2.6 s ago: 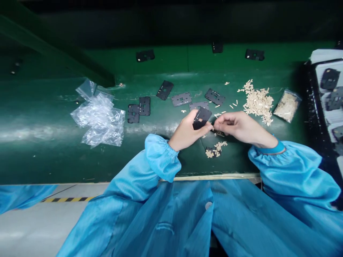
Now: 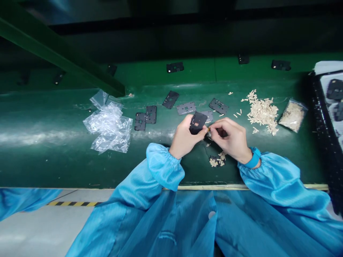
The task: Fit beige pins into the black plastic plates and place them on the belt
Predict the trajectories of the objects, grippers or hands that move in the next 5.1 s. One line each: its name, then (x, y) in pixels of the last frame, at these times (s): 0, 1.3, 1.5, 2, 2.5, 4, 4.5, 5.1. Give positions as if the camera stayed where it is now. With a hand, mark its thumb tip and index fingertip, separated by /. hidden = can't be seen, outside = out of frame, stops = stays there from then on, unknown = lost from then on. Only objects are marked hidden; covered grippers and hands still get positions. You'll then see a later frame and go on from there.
black plastic plate: (198, 123) (203, 123) (200, 122) (201, 123) (201, 122) (201, 123) (203, 121) (207, 123)
left hand: (207, 130)/(202, 123) (204, 122)/(205, 125) (201, 124)/(201, 131) (203, 126)/(204, 131) (202, 126)/(203, 131) (204, 125)/(204, 129) (206, 126)/(205, 124) (209, 127)/(208, 126)
right hand: (214, 128)/(212, 130) (214, 132)/(216, 131) (213, 134)/(214, 133) (212, 135)/(213, 136) (212, 136)/(213, 135) (209, 133)/(213, 135) (212, 132)/(216, 134) (214, 129)/(217, 134)

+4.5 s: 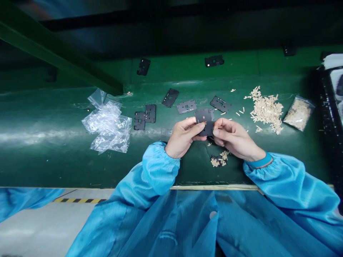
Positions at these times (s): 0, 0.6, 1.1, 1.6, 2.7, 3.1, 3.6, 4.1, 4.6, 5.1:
black plastic plate: (204, 122) (209, 124) (200, 122) (201, 123) (213, 57) stops
black plastic plate: (144, 66) (144, 66) (144, 66) (144, 66) (172, 66) (209, 126) (211, 131) (198, 119) stops
left hand: (207, 125)/(207, 123) (210, 127)/(209, 125) (205, 123)/(204, 128) (206, 124)/(205, 126) (173, 67)/(174, 70) (210, 124)/(211, 118) (216, 132)/(215, 125) (211, 123)/(203, 117) (210, 125)/(202, 118) (206, 126)/(201, 119)
right hand: (213, 131)/(217, 133) (216, 129)/(218, 134) (211, 138)/(214, 134) (209, 131)/(215, 134) (245, 128)/(243, 132) (233, 152)/(231, 152) (235, 147)/(236, 148) (211, 123)/(212, 123) (210, 128)/(212, 128) (209, 130)/(212, 131)

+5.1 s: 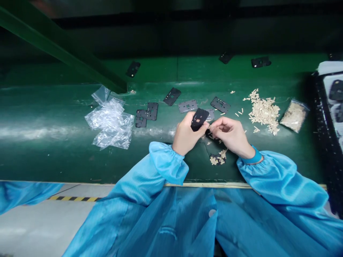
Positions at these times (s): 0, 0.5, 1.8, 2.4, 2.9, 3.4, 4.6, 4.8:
black plastic plate: (199, 119) (199, 120) (199, 120) (196, 119) (201, 121) (202, 129) (205, 120) (204, 120)
left hand: (206, 125)/(202, 119) (205, 126)/(201, 118) (206, 126)/(203, 120) (205, 124)/(200, 115) (207, 128)/(203, 119) (212, 140)/(206, 123) (205, 120)/(207, 119) (206, 122)/(205, 123)
right hand: (209, 129)/(212, 131) (210, 129)/(212, 130) (212, 130)/(209, 129) (218, 124)/(217, 125) (215, 128)/(212, 128) (212, 132)/(213, 139) (214, 131)/(218, 131) (214, 132)/(217, 132)

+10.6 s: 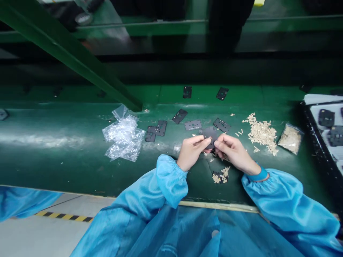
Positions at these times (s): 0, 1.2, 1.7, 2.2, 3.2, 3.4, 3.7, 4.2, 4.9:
black plastic plate: (210, 138) (269, 100) stops
black plastic plate: (187, 92) (211, 142) (214, 146) (217, 152) (218, 152) (215, 149) (214, 148) (206, 140) (204, 140)
left hand: (211, 138)/(211, 139) (216, 142)/(213, 138) (216, 147)/(217, 142) (221, 161)/(217, 153) (223, 159)/(217, 154) (221, 156)/(217, 151) (221, 154)/(217, 149) (215, 145)/(208, 141) (209, 141)/(204, 137)
right hand: (216, 140)/(220, 146) (228, 172)/(227, 168) (226, 170)/(230, 170) (230, 154)/(231, 160) (232, 157)/(231, 158) (234, 164)/(229, 160) (229, 178)/(223, 173) (216, 147)/(217, 148) (214, 142)/(216, 145)

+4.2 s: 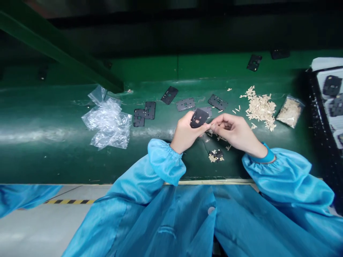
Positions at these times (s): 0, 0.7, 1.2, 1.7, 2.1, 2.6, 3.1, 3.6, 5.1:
left hand: (210, 125)/(202, 121) (204, 121)/(198, 117) (205, 123)/(199, 118) (205, 126)/(201, 119) (208, 125)/(202, 119) (206, 127)/(203, 119) (208, 133)/(202, 115) (209, 136)/(205, 117) (204, 120)/(203, 127)
right hand: (211, 127)/(212, 128) (209, 122)/(212, 125) (209, 124)/(211, 127) (212, 125)/(214, 125) (212, 125)/(213, 122) (215, 126)/(212, 127) (211, 127)/(212, 132) (210, 136)/(213, 137) (211, 130)/(216, 133)

